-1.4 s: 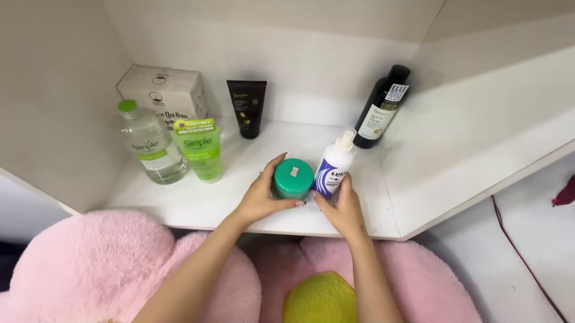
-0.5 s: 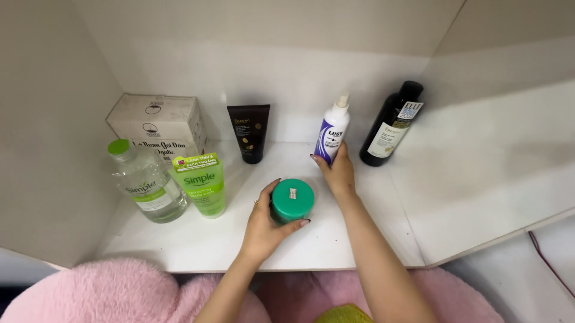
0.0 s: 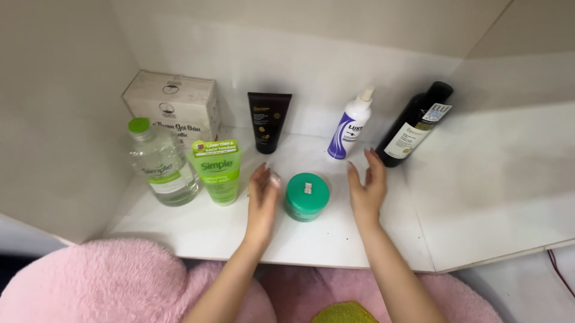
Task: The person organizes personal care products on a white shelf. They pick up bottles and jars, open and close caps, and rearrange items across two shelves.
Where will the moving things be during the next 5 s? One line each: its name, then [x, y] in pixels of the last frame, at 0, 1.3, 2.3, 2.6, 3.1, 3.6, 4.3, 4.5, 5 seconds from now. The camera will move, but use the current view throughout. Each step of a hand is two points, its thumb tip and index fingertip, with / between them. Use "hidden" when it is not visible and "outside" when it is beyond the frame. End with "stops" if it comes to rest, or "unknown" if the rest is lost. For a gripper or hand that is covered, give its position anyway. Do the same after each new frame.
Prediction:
green round jar: [306, 196] [301, 159] [234, 223] [251, 206] [251, 206] [251, 206] [264, 217] [266, 225] [389, 225]
green Simple face wash tube: [218, 171] [218, 171] [253, 164] [310, 142] [304, 121] [301, 119] [296, 121] stops
black cosmetic tube: [268, 121] [268, 121] [268, 121] [268, 121] [254, 117] [247, 114] [243, 119] stops
clear Simple bottle with green cap: [163, 165] [163, 165] [163, 165] [163, 165] [163, 165] [163, 165] [163, 165] [173, 164] [316, 182]
left hand: [277, 177]/[262, 167] [276, 162]/[250, 143] [251, 230]/[221, 206] [233, 172]/[227, 162] [262, 141]/[237, 124] [257, 140]/[232, 125] [204, 188]/[134, 199] [205, 193]/[161, 176] [328, 214]/[293, 185]
right hand: [348, 167]/[366, 153] [283, 173]/[315, 138] [243, 187]/[256, 168] [295, 161]/[322, 139] [290, 138]/[310, 124] [286, 140]/[308, 122] [258, 238]/[277, 181] [256, 239]/[277, 188] [358, 227]/[395, 193]

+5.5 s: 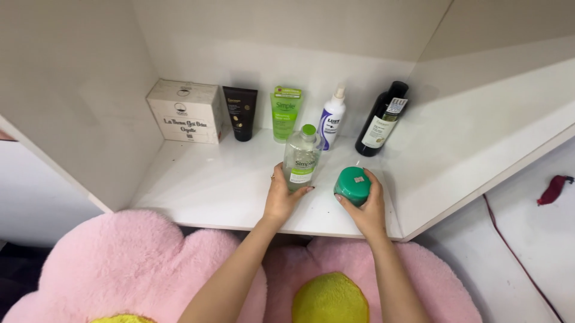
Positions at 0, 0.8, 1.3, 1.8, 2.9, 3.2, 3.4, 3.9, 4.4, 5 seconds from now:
green round jar: [353, 186] [356, 186] [357, 186] [372, 195] [384, 195] [379, 191] [378, 198] [383, 205] [375, 203] [375, 203]
clear Simple bottle with green cap: [302, 159] [249, 159] [223, 154] [157, 160] [131, 165] stops
pink flower cushion: [135, 292] [135, 292] [135, 292] [135, 292] [135, 292] outside outside [154, 311] [121, 252] [121, 252]
left hand: [311, 190]/[286, 164] [263, 193]/[239, 166] [240, 190]/[211, 163] [191, 189]/[141, 169] [211, 228]/[208, 232] [226, 243]/[221, 252] [251, 254]/[244, 265] [287, 269]/[281, 274] [183, 183]/[185, 156] unknown
right hand: [336, 198]/[366, 170] [337, 196]/[368, 173] [336, 196]/[370, 173] [351, 205]/[371, 186] [362, 207]/[373, 192] [362, 207]/[371, 195] [361, 219]/[371, 206] [357, 241]/[361, 224] [461, 103]/[464, 85] unknown

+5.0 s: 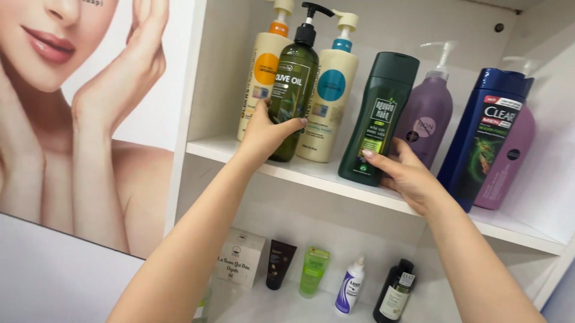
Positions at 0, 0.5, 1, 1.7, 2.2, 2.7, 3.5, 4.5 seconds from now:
olive oil pump bottle: [291, 97] [294, 89] [300, 282] [302, 321] [302, 316] [300, 316] [319, 307] [319, 307]
dark green shampoo bottle: [378, 119] [358, 170] [358, 170] [358, 170] [358, 170] [358, 170] [358, 170] [451, 261]
left hand: [309, 121]/[273, 101] [325, 117]/[282, 97] [304, 314]/[283, 267] outside/[293, 300] outside/[286, 307] outside/[278, 318] [338, 283]/[336, 254] [378, 294]/[384, 251]
right hand: [364, 153]/[381, 137] [380, 135]/[406, 127] outside/[325, 277] outside outside outside [394, 322]/[391, 294] [365, 307]/[404, 245]

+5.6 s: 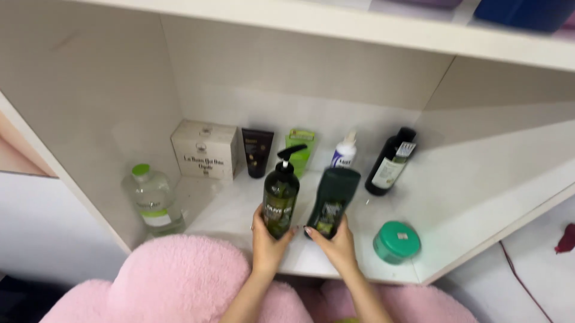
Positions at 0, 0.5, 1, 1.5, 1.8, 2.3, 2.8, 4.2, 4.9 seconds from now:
olive oil pump bottle: [279, 200] [270, 203] [277, 222] [277, 222] [277, 222] [277, 222] [275, 199] [272, 221] [272, 221]
dark green shampoo bottle: [331, 204] [328, 209] [336, 220] stops
blue Clear shampoo bottle: [521, 13] [521, 13] [521, 13] outside outside [197, 117] [222, 185] [207, 207] [207, 207]
left hand: [294, 232]/[264, 205] [285, 233]/[243, 208] [370, 172]/[354, 150] outside unknown
right hand: [310, 232]/[328, 214] [310, 245]/[321, 223] [474, 199]/[498, 145] [538, 7]/outside unknown

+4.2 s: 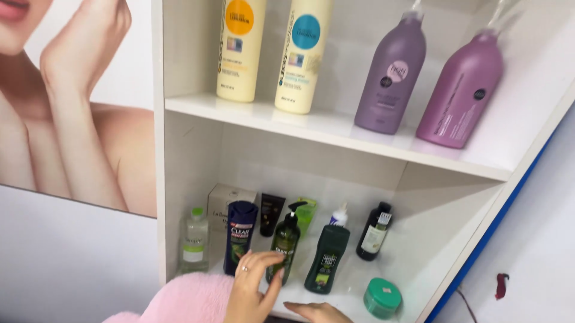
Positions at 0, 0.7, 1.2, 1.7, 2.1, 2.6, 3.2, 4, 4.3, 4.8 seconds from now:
cream pump bottle with blue circle: [302, 52] [302, 52] [302, 52] [302, 52] [302, 52] [302, 52] [302, 52] [322, 49] [324, 49] [373, 31]
left hand: [281, 275]/[282, 261] [321, 320]/[321, 298] outside/[311, 302] outside/[311, 302] outside/[310, 302] outside/[314, 316] [311, 206]/[314, 192] [272, 55]/[224, 9] [271, 62]/[228, 21] [280, 38]/outside
right hand: [300, 321]/[286, 306] outside/[377, 310] outside/[352, 319] outside/[354, 318] outside/[352, 320] outside/[357, 319] [346, 247]/[344, 205] [294, 57]/[353, 13] [302, 58]/[354, 11] [351, 23]/outside

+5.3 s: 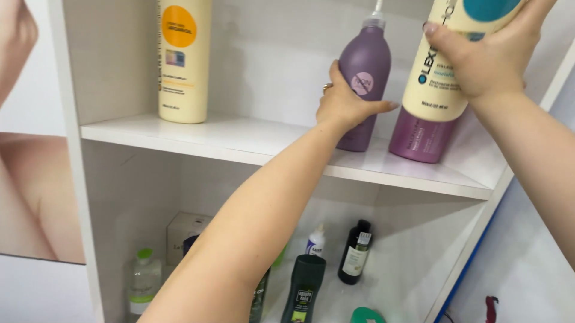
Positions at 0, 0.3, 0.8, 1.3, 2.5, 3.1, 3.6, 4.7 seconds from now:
cream pump bottle with blue circle: [458, 40] [441, 55] [394, 67] [387, 81] [373, 71] [373, 71] hidden hidden
muted purple pump bottle: [362, 87] [353, 84] [260, 64] [283, 76] [284, 62] [284, 62] hidden hidden
left hand: [389, 104]/[333, 61] [369, 105]/[327, 70] [276, 82]/[232, 41] [297, 95]/[261, 53] [293, 86]/[251, 5] outside outside outside
right hand: [438, 23]/outside [422, 46]/outside [377, 59]/[438, 21] [366, 80]/[420, 39] [371, 131]/[402, 97] outside outside outside

